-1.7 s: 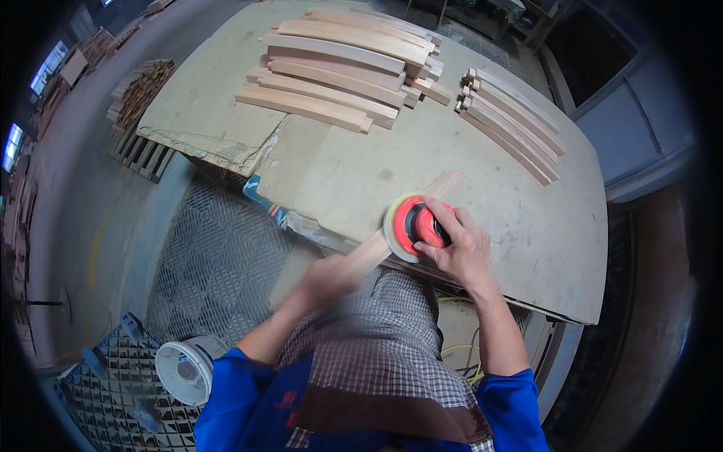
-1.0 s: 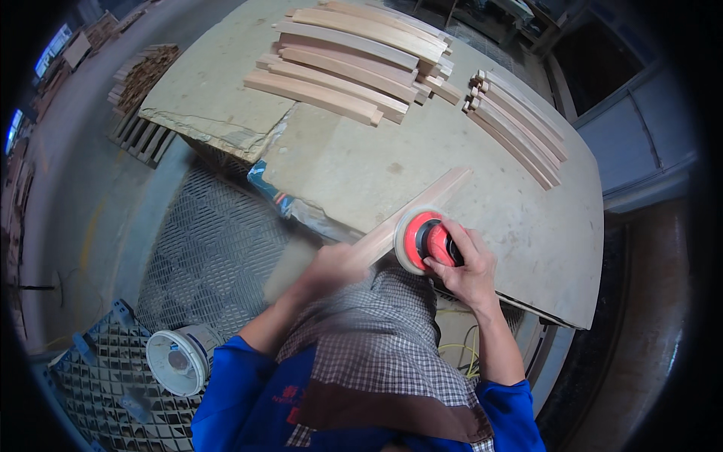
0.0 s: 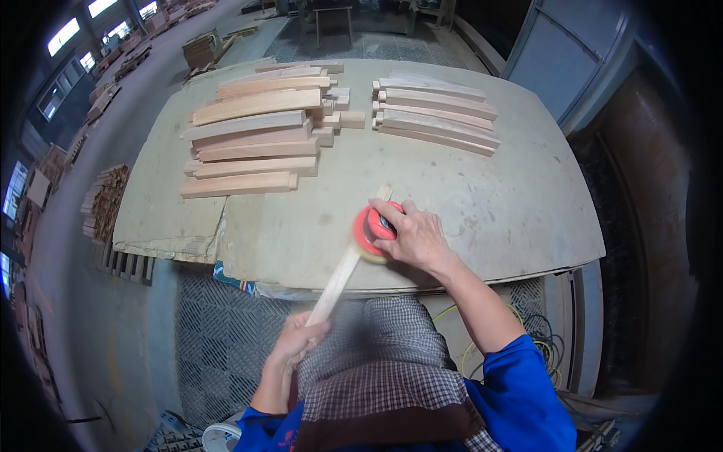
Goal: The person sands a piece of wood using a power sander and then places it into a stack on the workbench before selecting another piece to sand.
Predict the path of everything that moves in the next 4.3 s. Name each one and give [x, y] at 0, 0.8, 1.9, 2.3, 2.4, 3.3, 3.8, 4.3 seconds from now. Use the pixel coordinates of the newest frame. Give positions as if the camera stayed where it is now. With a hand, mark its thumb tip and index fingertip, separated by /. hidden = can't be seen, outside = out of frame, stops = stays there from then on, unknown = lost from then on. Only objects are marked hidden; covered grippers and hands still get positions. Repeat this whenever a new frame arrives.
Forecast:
red orbital power sander: [381, 228] [374, 199] [330, 261] [350, 264] [337, 267] [374, 234] [386, 205] [425, 230]
curved pale wooden slat: [348, 262] [339, 261] [342, 265] [345, 266] [347, 267] [341, 281] [343, 272] [338, 270]
left hand: [329, 324]/[330, 323] [317, 315]/[319, 314] [335, 322]/[321, 315] [338, 322]/[325, 313] [337, 323]/[323, 314] [325, 338]/[314, 328] [325, 339]/[318, 333] [299, 320]/[321, 325]
right hand: [383, 240]/[375, 202] [379, 207]/[372, 167] [339, 267]/[319, 233] [361, 276]/[341, 239] [347, 271]/[326, 238] [378, 247]/[368, 205] [393, 214]/[385, 175] [427, 239]/[434, 198]

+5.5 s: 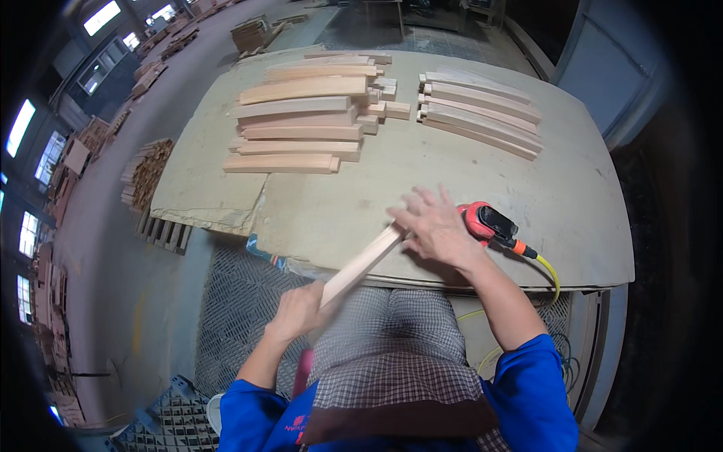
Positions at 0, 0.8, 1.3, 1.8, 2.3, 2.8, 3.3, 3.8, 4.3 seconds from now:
red orbital power sander: [487, 224] [404, 211] [400, 205] [413, 213] [383, 228] [439, 242] [419, 221] [394, 238] [434, 261]
curved pale wooden slat: [364, 262] [375, 261] [366, 276] [367, 268] [364, 279] [375, 274] [373, 277] [368, 283] [379, 272]
left hand: [330, 305]/[316, 293] [350, 322]/[333, 310] [353, 326]/[354, 302] [347, 324]/[352, 310] [352, 325]/[338, 311] [351, 323]/[349, 319] [349, 327]/[337, 315] [349, 327]/[336, 315] [358, 322]/[348, 316]
right hand: [413, 238]/[404, 208] [405, 224]/[412, 176] [405, 221]/[411, 173] [418, 228]/[425, 182] [393, 241]/[387, 196] [445, 255]/[455, 213] [426, 233]/[434, 189] [408, 253]/[408, 205] [440, 278]/[448, 235]

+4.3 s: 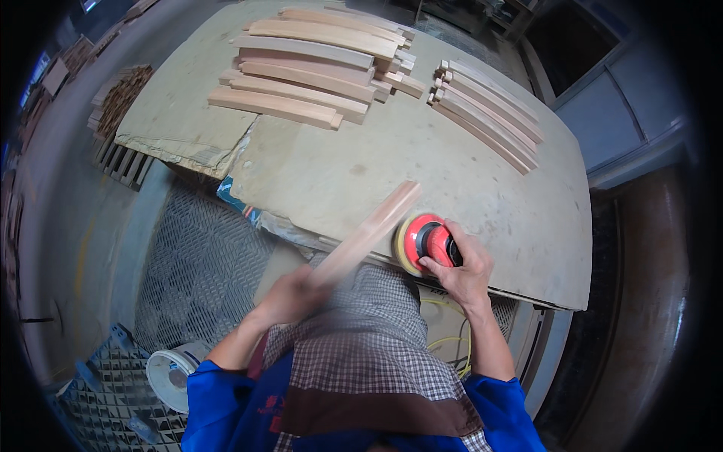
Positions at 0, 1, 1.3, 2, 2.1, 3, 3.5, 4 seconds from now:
red orbital power sander: [430, 244] [429, 235] [431, 225] [410, 199] [410, 194] [404, 204] [432, 230] [423, 192]
left hand: [330, 294]/[318, 285] [323, 310]/[314, 293] [318, 307]/[319, 288] stops
right hand: [424, 262]/[445, 221] [423, 252]/[444, 213] [428, 239]/[448, 200] [418, 203]/[420, 162] [417, 199]/[420, 159] [408, 212]/[412, 168] [427, 248]/[451, 207] [424, 205]/[440, 164]

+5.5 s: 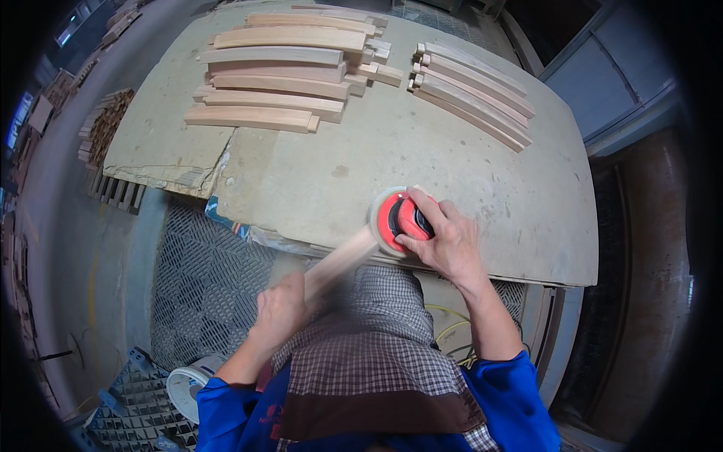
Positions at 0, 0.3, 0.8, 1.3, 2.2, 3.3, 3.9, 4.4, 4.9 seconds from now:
red orbital power sander: [404, 221] [430, 246] [425, 211] [450, 235] [395, 242] [454, 254] [436, 215] [470, 219] [456, 208]
curved pale wooden slat: [348, 255] [362, 242] [359, 244] [365, 241] [369, 261] [365, 248] [361, 250] [354, 233] [445, 121]
left hand: [320, 301]/[297, 286] [325, 304]/[299, 285] [321, 304]/[296, 289] [324, 297]/[307, 283] [326, 315]/[309, 306] [299, 301]/[298, 271] [296, 309]/[293, 278] [310, 294]/[310, 276] [409, 139]/[408, 146]
right hand: [404, 241]/[415, 191] [429, 262]/[445, 223] [427, 222]/[439, 178] [447, 246]/[468, 210] [396, 254]/[399, 210] [446, 268]/[468, 230] [428, 226]/[443, 183] [460, 229]/[487, 194] [451, 223]/[473, 194]

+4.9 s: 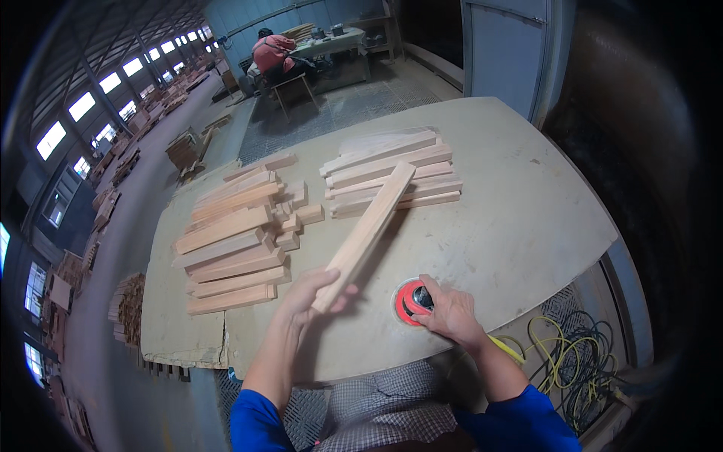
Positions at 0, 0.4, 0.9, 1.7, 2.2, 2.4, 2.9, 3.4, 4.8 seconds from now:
red orbital power sander: [416, 301] [417, 304] [427, 300] [422, 300] [424, 299] [424, 298] [423, 298] [423, 297] [430, 290]
curved pale wooden slat: [365, 235] [367, 208] [395, 169] stops
curved pale wooden slat: [232, 299] [232, 299] [230, 300] [269, 330] [338, 317] [341, 315] [357, 334] [284, 326] [359, 360]
left hand: [337, 276]/[347, 274] [322, 239]/[322, 236] [309, 273]/[295, 260] [315, 329]/[299, 316] [337, 337]/[310, 315] [301, 361]/[285, 348] [331, 392]/[313, 379] [330, 393]/[334, 382] [335, 415]/[317, 407]
right hand: [416, 315]/[426, 279] [416, 322]/[423, 281] [429, 317]/[438, 274] [422, 312]/[434, 275] [423, 312]/[436, 271] [423, 311]/[435, 271] [424, 313]/[437, 272] [422, 309]/[437, 269] [429, 299]/[434, 256]

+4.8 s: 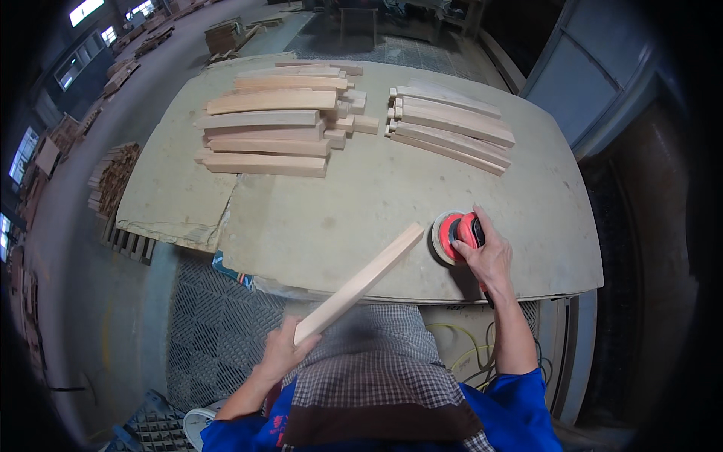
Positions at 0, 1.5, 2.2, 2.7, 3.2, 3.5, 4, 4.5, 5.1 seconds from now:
red orbital power sander: [459, 236] [385, 244] [367, 252] [406, 263] [386, 259] [360, 273] [359, 285] [353, 275] [368, 279]
curved pale wooden slat: [357, 285] [363, 269] [374, 257] [379, 257] [381, 266] stops
left hand: [319, 338]/[302, 323] [330, 315]/[326, 306] [346, 307]/[330, 297] [352, 308]/[339, 292] [331, 316]/[330, 305] [334, 311]/[332, 307] [338, 309]/[339, 307] [341, 311]/[341, 305] [342, 310]/[344, 315]
right hand: [455, 245]/[474, 207] [390, 259]/[390, 216] [371, 265]/[363, 223] [411, 278]/[415, 240] [391, 268]/[386, 225] [364, 287]/[356, 244] [372, 299]/[353, 271] [359, 278]/[345, 238] [385, 293]/[362, 266]

